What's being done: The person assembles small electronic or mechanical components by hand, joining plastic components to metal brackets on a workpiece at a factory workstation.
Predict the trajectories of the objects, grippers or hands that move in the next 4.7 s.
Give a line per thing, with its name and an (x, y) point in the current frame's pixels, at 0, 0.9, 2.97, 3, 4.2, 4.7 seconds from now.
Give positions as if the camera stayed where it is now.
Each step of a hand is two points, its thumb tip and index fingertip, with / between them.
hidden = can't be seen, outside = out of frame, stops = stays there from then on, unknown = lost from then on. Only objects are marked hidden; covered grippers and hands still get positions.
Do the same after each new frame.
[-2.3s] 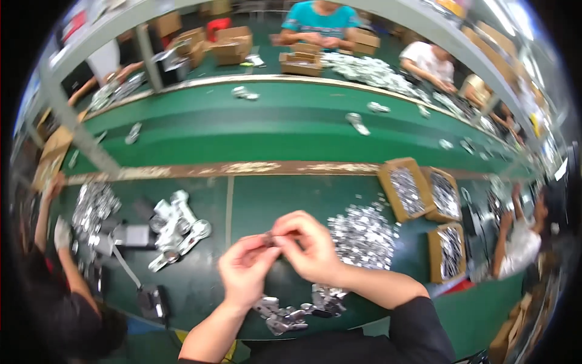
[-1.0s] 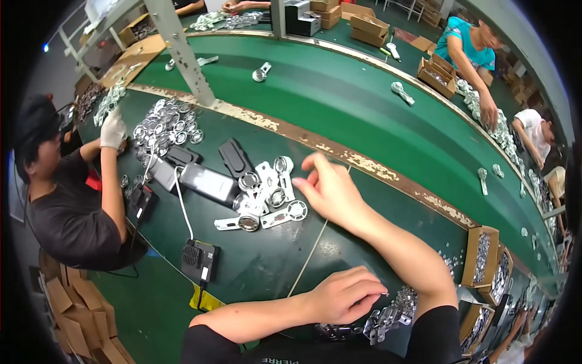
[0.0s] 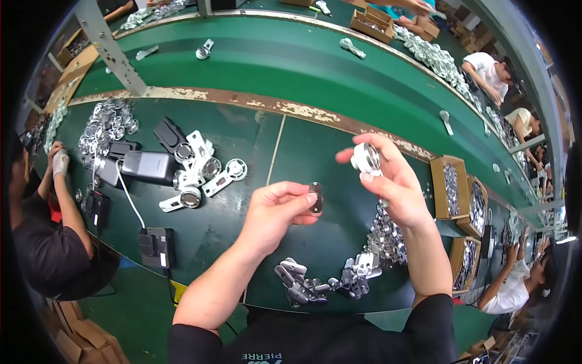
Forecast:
white mini fan housing: (366, 160) (325, 189) (418, 118) stops
oval silver cover plate: hidden hidden (333, 224) (332, 221) (303, 181) (281, 174)
left hand: (310, 195)/(312, 191) (309, 202)/(314, 198) (316, 226)/(319, 216) (322, 224)/(324, 214) (298, 193)/(299, 176) (270, 177)/(271, 169)
right hand: (361, 177)/(356, 136) (318, 192)/(320, 158) (370, 238)/(373, 235) (371, 237)/(373, 234) (309, 179)/(311, 158) (326, 77)/(316, 65)

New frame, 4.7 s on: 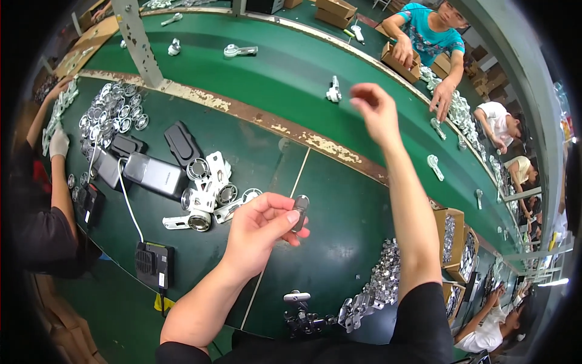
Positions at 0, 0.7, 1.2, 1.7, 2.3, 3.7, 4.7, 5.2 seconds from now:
white mini fan housing: (334, 89) (322, 204) (327, 216) (327, 213) (332, 192) (452, 190) stops
oval silver cover plate: hidden hidden hidden hidden hidden hidden (317, 292) (329, 280)
pile of oval silver cover plates: (326, 317) (326, 317) (326, 317) (326, 317) hidden (336, 280) (329, 259) (329, 259)
left hand: (289, 215)/(289, 205) (297, 218)/(301, 210) (302, 228)/(310, 219) (303, 224)/(307, 212) (324, 216)/(317, 214) (309, 282)/(327, 278) (309, 291)/(318, 287) (321, 283)/(319, 276)
right hand: (352, 113)/(344, 99) (318, 206)/(322, 161) (315, 217)/(317, 181) (314, 215)/(319, 177) (332, 196)/(340, 157) (330, 321)/(339, 304) (329, 302)/(335, 300) (352, 303)/(358, 300)

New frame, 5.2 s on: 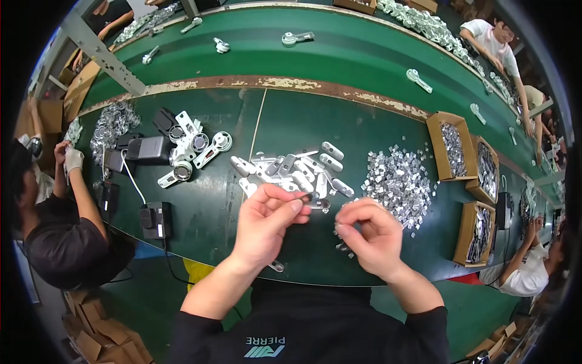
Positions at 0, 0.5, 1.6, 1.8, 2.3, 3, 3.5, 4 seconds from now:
white mini fan housing: (296, 38) (296, 38) (287, 114) (286, 128) (275, 127) (297, 134) (390, 61) (413, 58)
oval silver cover plate: (303, 199) (324, 173) (277, 150) (289, 159) hidden hidden hidden hidden
left hand: (295, 204)/(291, 196) (310, 184)/(306, 172) (269, 150)/(273, 145) (279, 160)/(282, 156) (270, 160)/(279, 155) (315, 186)/(301, 171) (270, 182)/(269, 161) (270, 171)/(268, 164)
right hand: (339, 226)/(344, 221) (323, 178)/(336, 153) (297, 132)/(308, 82) (294, 147)/(297, 107) (283, 154)/(279, 116) (317, 148)/(322, 111) (395, 66)/(393, 47) (320, 175)/(317, 171)

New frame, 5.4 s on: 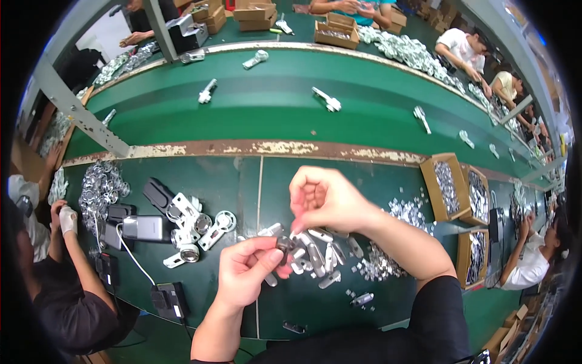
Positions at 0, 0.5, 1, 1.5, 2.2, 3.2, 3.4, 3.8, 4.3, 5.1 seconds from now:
white mini fan housing: (326, 99) (317, 109) (284, 219) (294, 238) (285, 211) (389, 130) stops
white mini fan housing: (207, 91) (207, 91) (207, 91) (207, 91) (207, 91) (207, 91) (207, 91) (207, 91) (207, 91) (294, 151)
oval silver cover plate: (283, 248) (286, 231) (272, 225) hidden hidden hidden hidden hidden hidden hidden
oval silver cover plate: hidden hidden hidden hidden hidden hidden hidden (297, 229) (281, 228) (260, 226)
left hand: (274, 254)/(277, 240) (286, 235)/(289, 228) (269, 232)/(269, 222) (275, 241)/(282, 234) (266, 231)/(253, 208) (282, 245)/(281, 235) (272, 241)/(274, 227) (286, 238)/(282, 227) (288, 238)/(291, 221) (255, 229)/(255, 220)
right hand: (293, 219)/(296, 198) (331, 102)/(323, 100) (298, 212)/(292, 167) (288, 233)/(278, 205) (290, 190)/(280, 167) (311, 274)/(311, 270) (323, 262)/(323, 257) (306, 238)/(299, 231) (298, 229)/(305, 203) (286, 161)/(281, 114)

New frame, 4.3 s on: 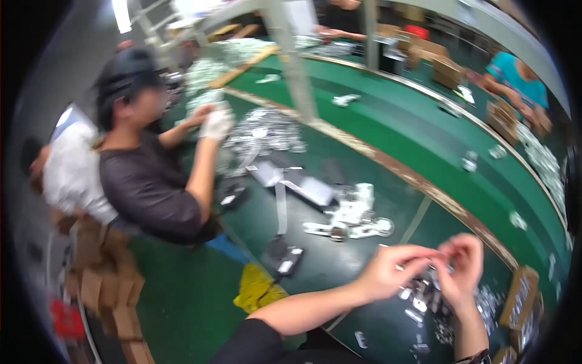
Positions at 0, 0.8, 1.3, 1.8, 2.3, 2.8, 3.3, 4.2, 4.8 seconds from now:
white mini fan housing: (469, 161) (450, 200) (435, 263) (419, 262) (425, 260) (461, 209) (521, 223) stops
oval silver cover plate: (420, 251) (402, 241) (418, 265) hidden hidden hidden hidden hidden hidden
oval silver cover plate: hidden hidden hidden hidden hidden hidden hidden (421, 277) (424, 245)
left hand: (423, 260)/(431, 249) (398, 241)/(400, 236) (413, 263)/(416, 260) (412, 270)/(419, 267) (418, 274)/(427, 279) (412, 279)/(416, 262) (402, 279)/(409, 277) (416, 286)/(421, 272) (418, 249)/(425, 241)
right hand: (432, 258)/(450, 240) (448, 205)/(459, 169) (434, 268)/(453, 239) (427, 268)/(441, 240) (437, 268)/(455, 234) (475, 232)/(484, 214) (451, 288)/(454, 286) (426, 286)/(428, 281) (427, 236)/(427, 212)

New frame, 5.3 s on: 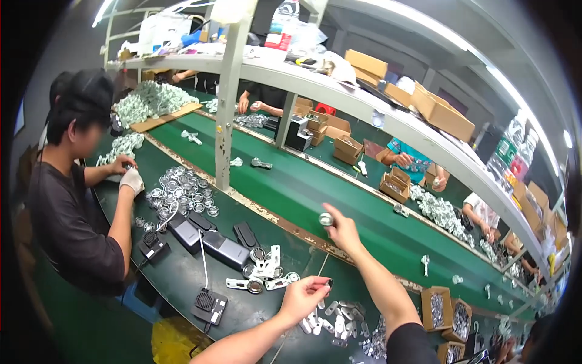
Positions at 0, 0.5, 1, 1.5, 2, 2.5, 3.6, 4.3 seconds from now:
white mini fan housing: (326, 220) (391, 307) (379, 309) (388, 304) (395, 301) (405, 241) (424, 262) (424, 262)
oval silver cover plate: hidden hidden hidden hidden hidden hidden (347, 305) (344, 294)
left hand: (327, 288)/(328, 281) (361, 300)/(361, 300) (346, 308)/(350, 309) (349, 309)/(353, 308) (343, 312)/(341, 312) (315, 294)/(317, 281) (348, 313)/(346, 298) (344, 298)/(343, 292)
right hand: (331, 228)/(330, 211) (371, 302)/(378, 279) (356, 309)/(360, 289) (357, 306)/(362, 289) (356, 304)/(361, 285) (406, 243)/(405, 233) (366, 324)/(369, 322) (362, 322)/(363, 318)

